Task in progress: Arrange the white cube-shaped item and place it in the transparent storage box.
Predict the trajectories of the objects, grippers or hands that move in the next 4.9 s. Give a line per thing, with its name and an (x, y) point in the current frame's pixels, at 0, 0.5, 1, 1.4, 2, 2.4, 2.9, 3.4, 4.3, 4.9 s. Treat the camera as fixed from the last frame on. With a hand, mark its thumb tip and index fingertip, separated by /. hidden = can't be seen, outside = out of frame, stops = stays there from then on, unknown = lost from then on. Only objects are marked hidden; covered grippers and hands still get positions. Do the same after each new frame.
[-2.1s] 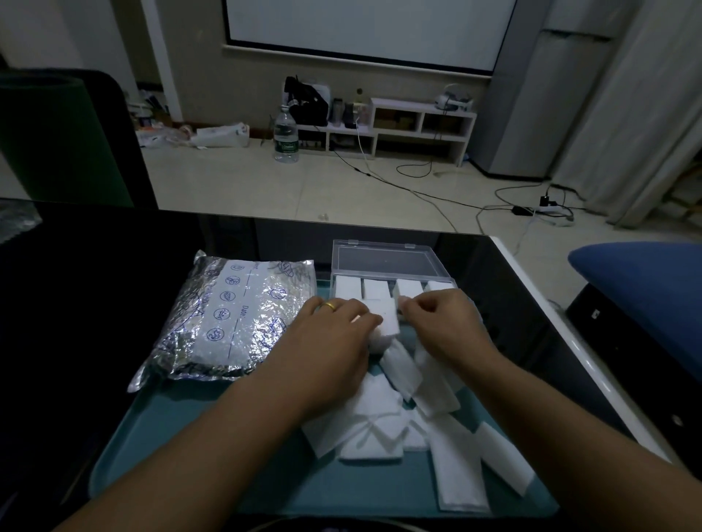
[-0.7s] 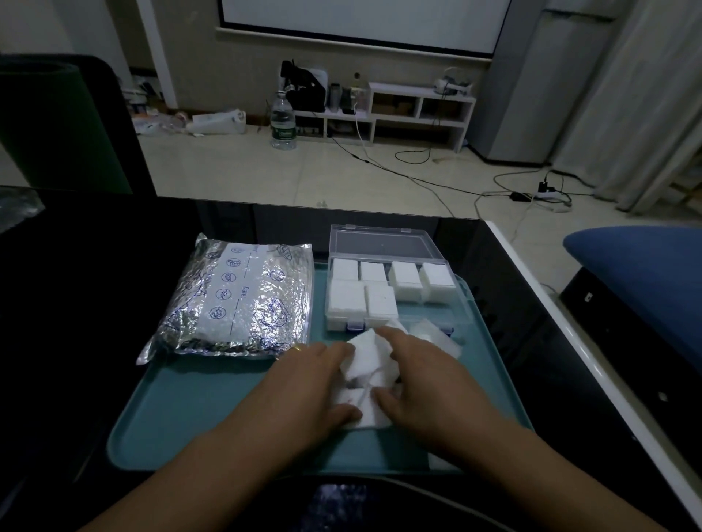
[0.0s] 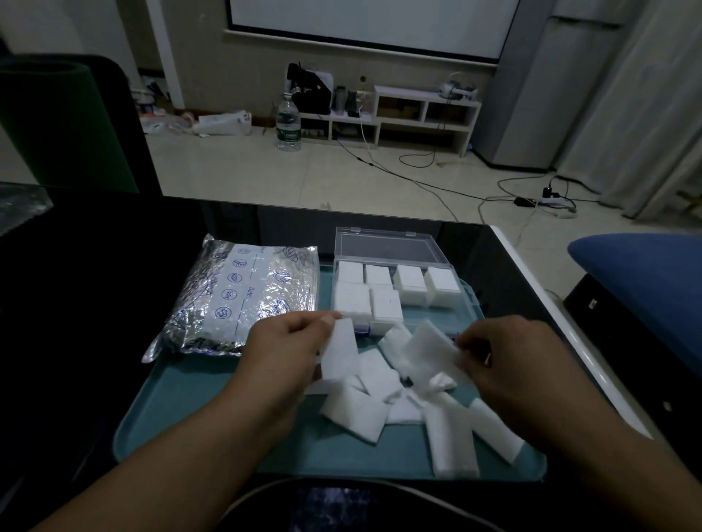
stack of white cotton pads: (339, 350) (342, 344) (362, 344) (352, 339) (304, 337) (300, 342) (340, 366) (360, 374) (352, 366) (318, 346)
white cotton pad: (431, 352) (425, 342) (370, 339) hidden hidden hidden hidden hidden hidden hidden
white cotton pad: (355, 411) (355, 411) (355, 411) (355, 411) (338, 410) (383, 351) hidden hidden hidden hidden
left hand: (330, 321)/(346, 320) (352, 336)/(350, 303) (341, 318)/(347, 305) (380, 342)/(383, 341) (303, 283)/(336, 303) (302, 286)/(328, 305) (323, 299)/(377, 327) (379, 323)/(395, 338) (376, 344)/(394, 333) (299, 284)/(351, 313)
right hand: (450, 350)/(442, 341) (447, 351)/(432, 332) (380, 362)/(386, 360) (360, 369)/(363, 382) (336, 409)/(306, 367) (376, 338)/(371, 316) (344, 376)/(345, 290) (334, 418)/(343, 283) (331, 397)/(342, 285) (361, 375)/(362, 325)

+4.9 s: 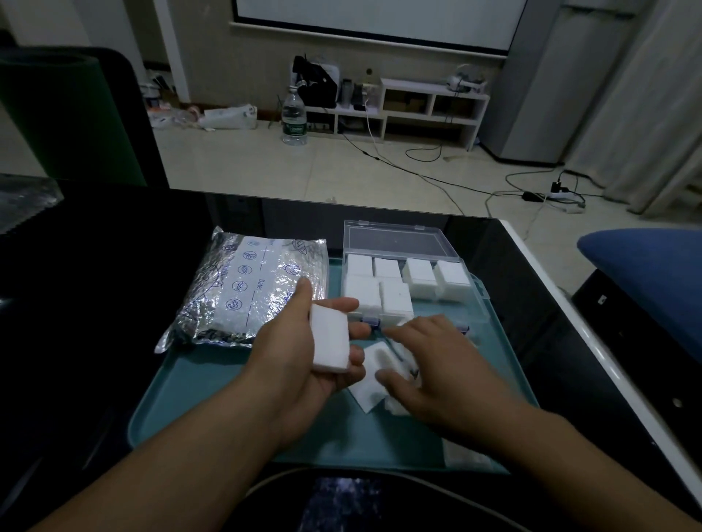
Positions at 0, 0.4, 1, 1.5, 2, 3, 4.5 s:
stack of white cotton pads: (330, 338) (324, 338) (330, 340) (353, 348) (365, 349) (325, 332) (357, 356)
white cotton pad: (374, 377) (373, 377) (410, 326) hidden hidden hidden hidden
white cotton pad: hidden hidden (386, 370) hidden hidden (381, 364) (366, 348)
left hand: (311, 276)/(363, 305) (309, 281)/(355, 304) (314, 279)/(357, 307) (337, 290)/(382, 305) (353, 299)/(399, 312) (314, 281)/(354, 300) (348, 299)/(388, 314)
right hand: (373, 367)/(373, 318) (372, 348)/(364, 321) (430, 308)/(416, 295) (351, 381)/(357, 285) (351, 392)/(360, 276) (365, 371)/(364, 315) (375, 308)/(372, 281)

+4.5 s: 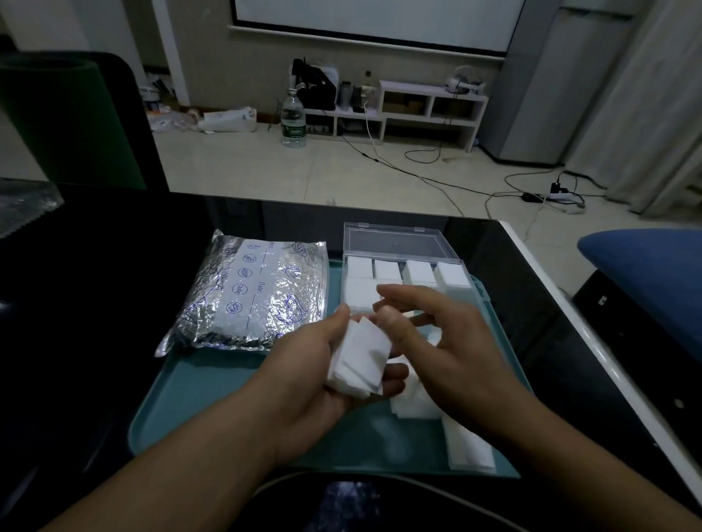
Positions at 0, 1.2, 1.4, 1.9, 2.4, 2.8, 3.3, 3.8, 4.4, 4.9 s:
stack of white cotton pads: (358, 359) (342, 336) (321, 326) (323, 339) (345, 351) (353, 351) (357, 352) (366, 343) (364, 352) (355, 365)
white cotton pad: hidden (390, 372) (390, 372) (376, 374) (374, 334) hidden hidden hidden hidden hidden
left hand: (348, 302)/(388, 317) (334, 285)/(365, 288) (314, 270)/(350, 288) (326, 282)/(351, 299) (339, 288)/(375, 305) (345, 300)/(380, 304) (344, 295)/(378, 304) (357, 302)/(392, 312) (391, 341)/(412, 316) (395, 341)/(406, 325)
right hand: (375, 311)/(372, 283) (382, 325)/(385, 268) (390, 360)/(371, 323) (377, 380)/(349, 341) (389, 316)/(389, 307) (366, 328)/(366, 284) (340, 411)/(347, 275) (350, 388)/(359, 269) (343, 403)/(351, 275) (340, 398)/(338, 283)

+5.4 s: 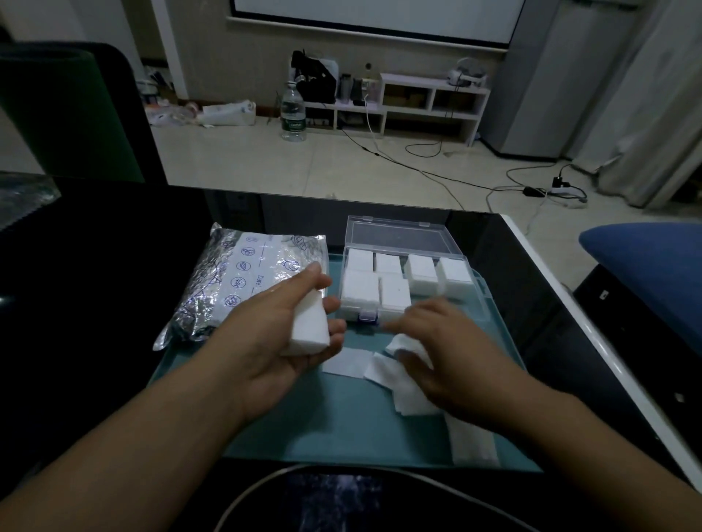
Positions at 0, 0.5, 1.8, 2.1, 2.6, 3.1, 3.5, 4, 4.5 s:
stack of white cotton pads: (308, 325) (318, 333) (348, 355) (351, 350) (335, 339) (332, 342) (332, 342) (351, 356) (356, 350)
white cotton pad: (416, 399) hidden hidden hidden (407, 395) (411, 385) (404, 371) (375, 344) hidden
left hand: (327, 263)/(335, 279) (322, 257)/(347, 291) (333, 281)/(376, 321) (345, 279)/(379, 308) (345, 268)/(366, 295) (339, 269)/(362, 296) (341, 273)/(364, 300) (354, 282)/(393, 313) (361, 299)/(386, 303)
right hand: (391, 348)/(370, 316) (379, 370)/(354, 353) (343, 380)/(345, 280) (332, 391)/(350, 265) (399, 401)/(370, 354) (404, 393)/(380, 348) (383, 367)/(385, 369) (383, 323)/(369, 317) (359, 375)/(368, 276)

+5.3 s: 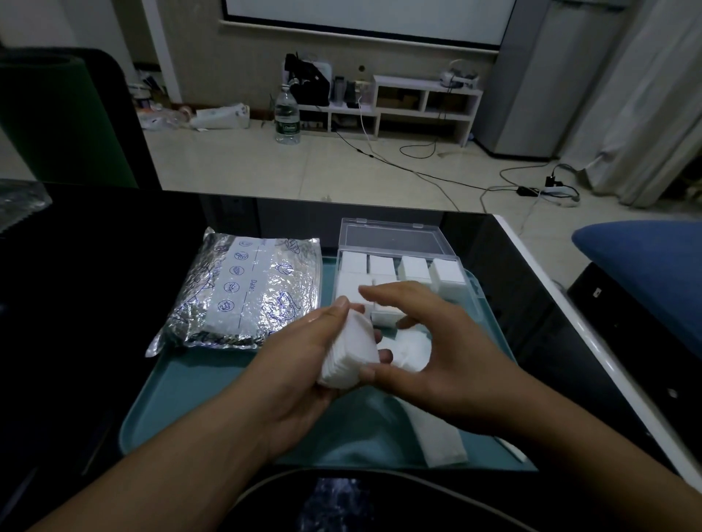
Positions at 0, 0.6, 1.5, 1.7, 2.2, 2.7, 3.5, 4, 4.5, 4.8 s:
stack of white cotton pads: (349, 351) (355, 359) (316, 331) (318, 332) (324, 341) (322, 345) (346, 367) (351, 358) stops
thin white cotton pad: hidden hidden (405, 365) (398, 374) (400, 350) (380, 406) stops
white cotton pad: (511, 449) (511, 449) (511, 449) (511, 449) (511, 449) (505, 429) (389, 343) hidden hidden hidden
left hand: (351, 300)/(374, 307) (361, 303)/(388, 308) (318, 274)/(345, 287) (316, 276)/(345, 287) (350, 308)/(357, 294) (344, 327)/(355, 302) (366, 311)/(390, 318) (357, 306)/(382, 303) (366, 306)/(388, 312) (386, 382)/(401, 330)
right hand: (358, 369)/(357, 287) (353, 384)/(356, 277) (396, 345)/(395, 331) (390, 354)/(388, 348) (405, 338)/(401, 336) (479, 431)/(475, 377) (393, 323)/(380, 319) (357, 379)/(360, 277) (352, 389)/(353, 271) (334, 408)/(342, 272)

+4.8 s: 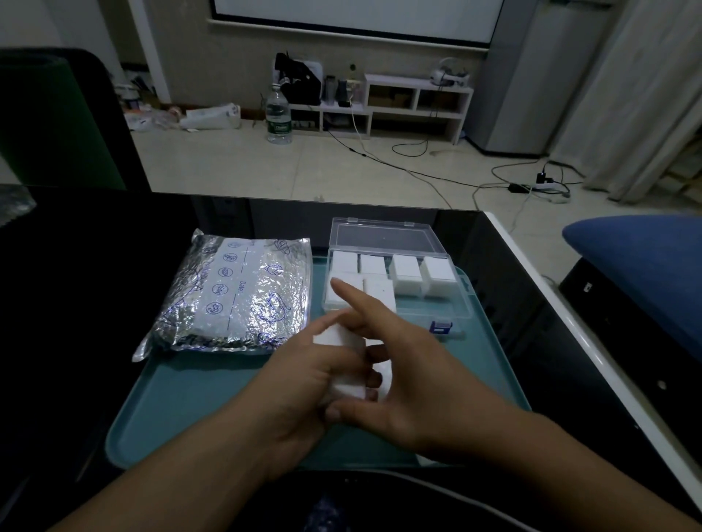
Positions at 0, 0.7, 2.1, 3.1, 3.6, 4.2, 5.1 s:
stack of white cotton pads: (344, 360) (367, 351) (361, 303) (405, 296) (413, 293) (408, 305) (408, 300)
left hand: (375, 381)/(390, 330) (373, 349)/(376, 339) (359, 334)/(340, 259) (397, 303)/(383, 265) (391, 303)/(396, 292) (385, 314)/(392, 310) (393, 327)/(384, 316)
right hand: (323, 409)/(328, 272) (342, 390)/(340, 273) (373, 327)/(376, 271) (407, 294)/(407, 288) (415, 288)/(429, 284) (413, 295)/(426, 295) (417, 304)/(406, 313)

